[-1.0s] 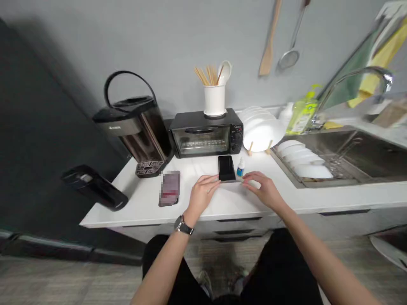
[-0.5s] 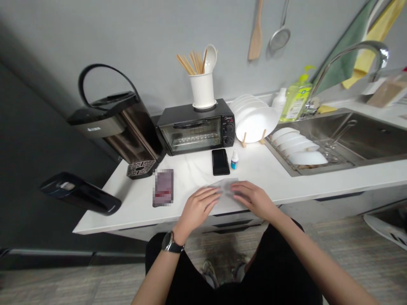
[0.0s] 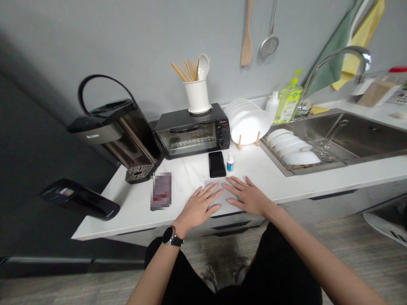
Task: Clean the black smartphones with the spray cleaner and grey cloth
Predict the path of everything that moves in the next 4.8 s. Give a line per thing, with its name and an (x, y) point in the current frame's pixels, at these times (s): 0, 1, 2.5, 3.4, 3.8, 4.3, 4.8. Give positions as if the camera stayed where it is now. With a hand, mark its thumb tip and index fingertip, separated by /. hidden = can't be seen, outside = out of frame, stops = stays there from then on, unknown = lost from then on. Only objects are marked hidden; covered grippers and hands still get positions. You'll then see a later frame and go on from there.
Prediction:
small white spray bottle with blue label: (230, 163) (235, 222) (234, 183) hidden hidden hidden hidden
left hand: (220, 207)/(224, 191) (237, 217)/(228, 215) (209, 187)/(212, 186) (210, 187)/(209, 191) (209, 186)/(210, 189) (209, 186)/(211, 187) (208, 185)/(211, 186)
right hand: (228, 201)/(221, 185) (229, 227)/(229, 219) (228, 187)/(220, 174) (233, 184)/(219, 178) (233, 185)/(221, 182) (233, 184)/(220, 180) (231, 187)/(221, 181)

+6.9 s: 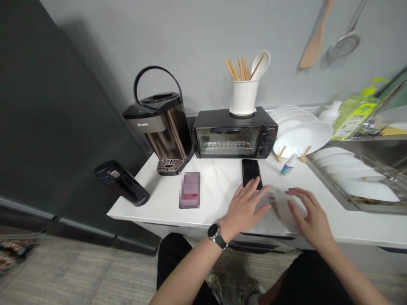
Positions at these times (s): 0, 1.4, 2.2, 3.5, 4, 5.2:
translucent black phone case: hidden hidden hidden hidden (257, 167) (273, 196)
left hand: (272, 208)/(269, 186) (251, 184)/(251, 166) (255, 179)/(253, 159) (254, 180)/(250, 159) (256, 178)/(251, 158) (255, 176)/(255, 164)
right hand: (288, 201)/(286, 191) (275, 172)/(274, 164) (264, 164)/(258, 168) (271, 163)/(264, 166) (269, 163)/(269, 156) (294, 186)/(284, 178)

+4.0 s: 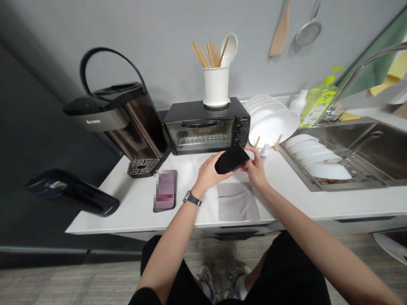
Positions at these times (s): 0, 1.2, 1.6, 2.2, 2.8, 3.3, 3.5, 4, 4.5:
grey cleaning cloth: (237, 202) (237, 202) (237, 202) (274, 174) (235, 199) (235, 198) (249, 199) (236, 198) (252, 185)
black smartphone: (231, 159) (235, 165) (229, 167) stops
translucent black phone case: (233, 161) (248, 189) (222, 194) (240, 195) (243, 191) (246, 193) (242, 194) (245, 194) (240, 196)
left hand: (232, 173)/(227, 152) (232, 170)/(232, 158) (220, 211)/(210, 184) (234, 210)/(226, 181) (227, 210)/(222, 179) (226, 209)/(226, 179) (231, 210)/(223, 178) (223, 209)/(224, 179) (232, 209)/(227, 178)
right hand: (244, 156)/(244, 149) (266, 178)/(258, 170) (258, 180)/(252, 169) (267, 186)/(266, 187) (230, 221)/(224, 210) (218, 217)/(219, 202) (242, 217)/(234, 208) (219, 220)/(217, 206) (233, 200)/(236, 189)

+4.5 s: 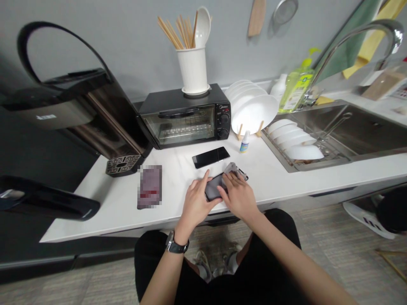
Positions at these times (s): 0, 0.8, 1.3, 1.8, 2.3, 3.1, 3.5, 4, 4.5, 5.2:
grey cleaning cloth: (233, 172) (217, 187) (237, 171) (242, 172) (220, 185) (227, 181) (223, 178) (236, 172) (232, 181) (237, 175)
translucent black phone case: (223, 184) (229, 181) (223, 183) (225, 183) (229, 179) (226, 181) (230, 177) (224, 184) stops
right hand: (216, 188)/(219, 177) (208, 204)/(204, 195) (227, 184)/(226, 173) (244, 187)/(234, 177) (217, 206)/(208, 196) (227, 199)/(219, 189) (216, 194)/(214, 181) (238, 185)/(231, 173) (235, 192)/(229, 183) (238, 185)/(234, 176)

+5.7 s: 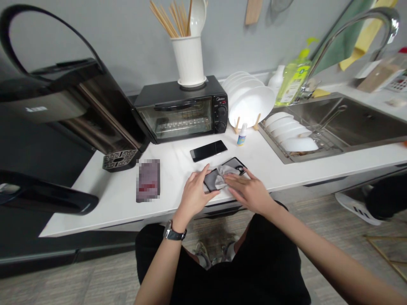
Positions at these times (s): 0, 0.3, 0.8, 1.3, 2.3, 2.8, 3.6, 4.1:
grey cleaning cloth: (225, 175) (217, 175) (224, 170) (214, 178) (236, 161) (236, 162) (229, 163) (219, 178)
right hand: (230, 187)/(223, 179) (210, 188)/(211, 176) (214, 187)/(217, 174) (213, 195)/(211, 182) (225, 180)/(224, 170) (221, 183)/(221, 171) (224, 177)/(221, 171) (223, 184)/(217, 180)

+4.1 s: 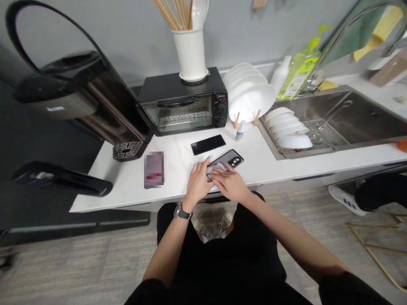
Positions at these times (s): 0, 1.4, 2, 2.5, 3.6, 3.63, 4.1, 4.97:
grey cleaning cloth: (216, 170) (204, 168) (206, 172) (205, 167) (206, 168) (207, 168) (212, 162) (224, 162)
translucent black phone case: (226, 163) (222, 160) (226, 161) (224, 160) (223, 159) (224, 159) (225, 160) (217, 167)
left hand: (218, 177)/(212, 156) (206, 175)/(211, 174) (206, 175)/(211, 175) (206, 175)/(210, 175) (205, 175)/(210, 175) (205, 175)/(210, 175) (207, 173)/(210, 173) (211, 172)/(213, 170)
right hand: (219, 176)/(215, 171) (205, 181)/(195, 173) (206, 185)/(198, 171) (208, 190)/(195, 174) (209, 184)/(198, 167) (212, 183)/(199, 168) (208, 185)/(202, 166) (229, 166)/(220, 158)

